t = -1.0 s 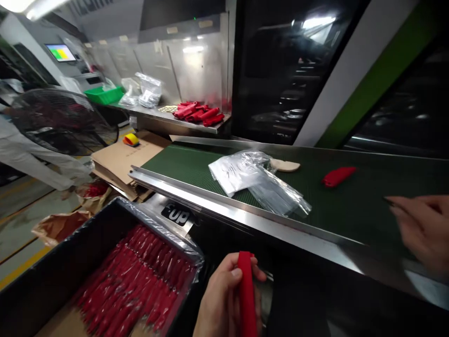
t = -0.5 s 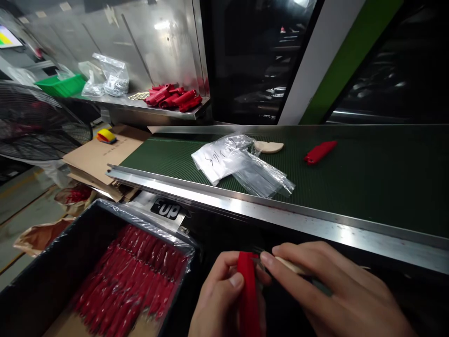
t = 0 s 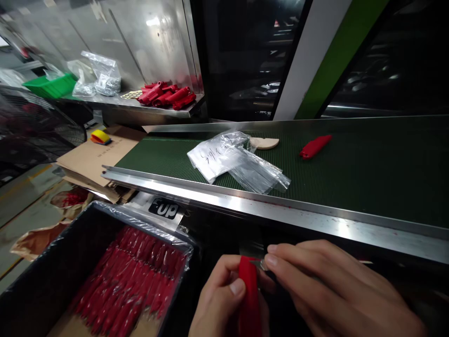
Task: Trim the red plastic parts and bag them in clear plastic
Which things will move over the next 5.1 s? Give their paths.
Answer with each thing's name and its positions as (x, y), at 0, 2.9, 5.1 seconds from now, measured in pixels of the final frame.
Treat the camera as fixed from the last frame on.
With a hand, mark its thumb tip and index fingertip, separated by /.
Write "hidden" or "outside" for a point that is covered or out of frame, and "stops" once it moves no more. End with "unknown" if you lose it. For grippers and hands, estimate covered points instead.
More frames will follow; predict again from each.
red plastic handle part: (249, 298) (246, 301) (244, 329)
trimming knife with pale handle: (262, 263) (290, 276) (327, 281)
left hand: (243, 276)/(255, 278) (280, 336)/(270, 311) (240, 301)/(253, 307)
right hand: (299, 283)/(268, 266) (332, 302)/(301, 280) (326, 300)/(311, 294)

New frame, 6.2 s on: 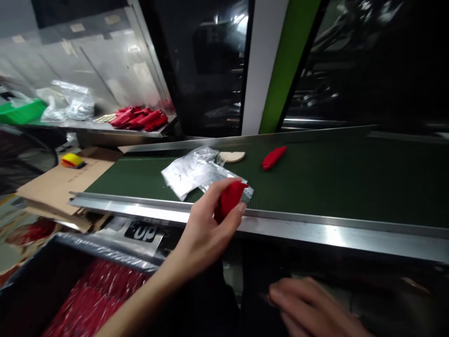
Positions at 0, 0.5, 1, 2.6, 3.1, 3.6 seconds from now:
red plastic handle part: (230, 198) (282, 191) stops
red plastic handle part: (274, 157) (287, 144) (243, 164) outside outside outside
trimming knife with pale handle: hidden hidden (312, 257) (218, 323) (222, 316) (225, 309)
left hand: (243, 201)/(241, 182) (301, 163)/(293, 152) (259, 165)/(252, 138) (196, 336)/(217, 312) (189, 297)/(202, 288) outside/(201, 307)

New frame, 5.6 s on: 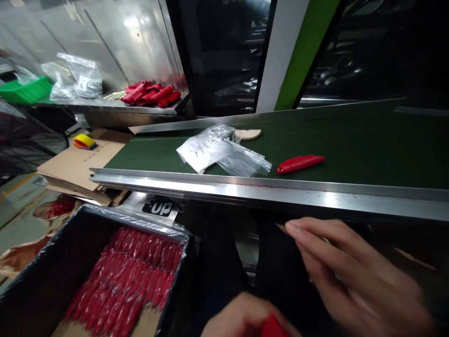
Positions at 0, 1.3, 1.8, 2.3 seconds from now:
red plastic handle part: hidden (247, 310) (249, 315) (251, 319)
trimming knife with pale handle: (309, 237) (309, 254) (315, 251) (317, 238)
right hand: (310, 258)/(284, 240) (295, 278)/(267, 264) (296, 274)/(271, 277) (335, 262)/(327, 243)

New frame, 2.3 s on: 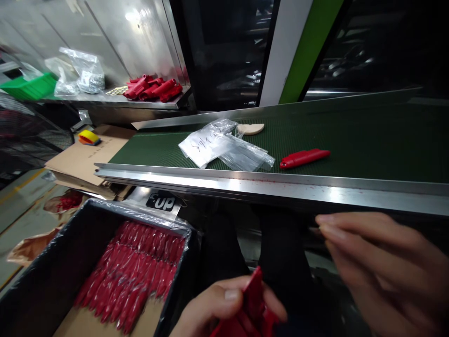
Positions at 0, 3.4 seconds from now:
red plastic handle part: (249, 309) (196, 217)
trimming knife with pale handle: (318, 231) (363, 170)
left hand: (242, 283)/(283, 322) (185, 203)/(183, 212)
right hand: (336, 255)/(327, 234) (259, 215)/(251, 200)

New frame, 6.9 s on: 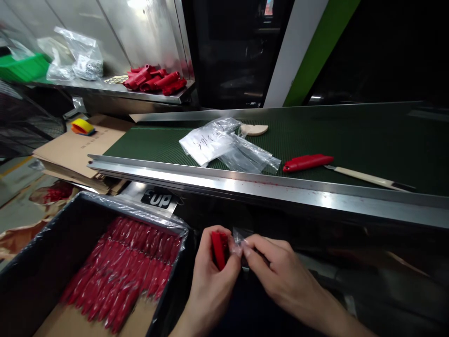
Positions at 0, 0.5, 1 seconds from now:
red plastic handle part: (219, 251) (245, 254) (254, 243)
small clear plastic bag: (241, 241) (248, 236) (227, 231)
left hand: (239, 245)/(229, 238) (238, 261)/(239, 231) (225, 228)/(220, 232)
right hand: (248, 244)/(248, 263) (246, 261)/(240, 266) (283, 282)/(271, 274)

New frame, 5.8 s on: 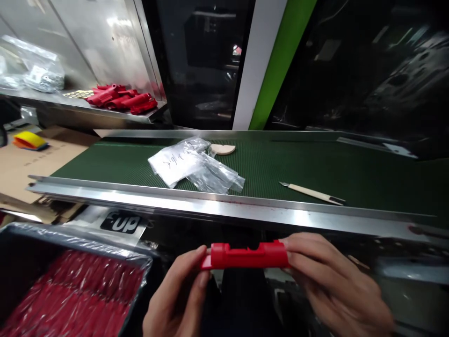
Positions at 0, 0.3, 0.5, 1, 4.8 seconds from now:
red plastic handle part: (246, 256) (240, 268) (235, 263) (220, 265) (187, 301)
right hand: (292, 266)/(283, 263) (282, 275)/(273, 266) (271, 274)/(265, 266) (258, 258)/(248, 272) (217, 277)/(222, 296)

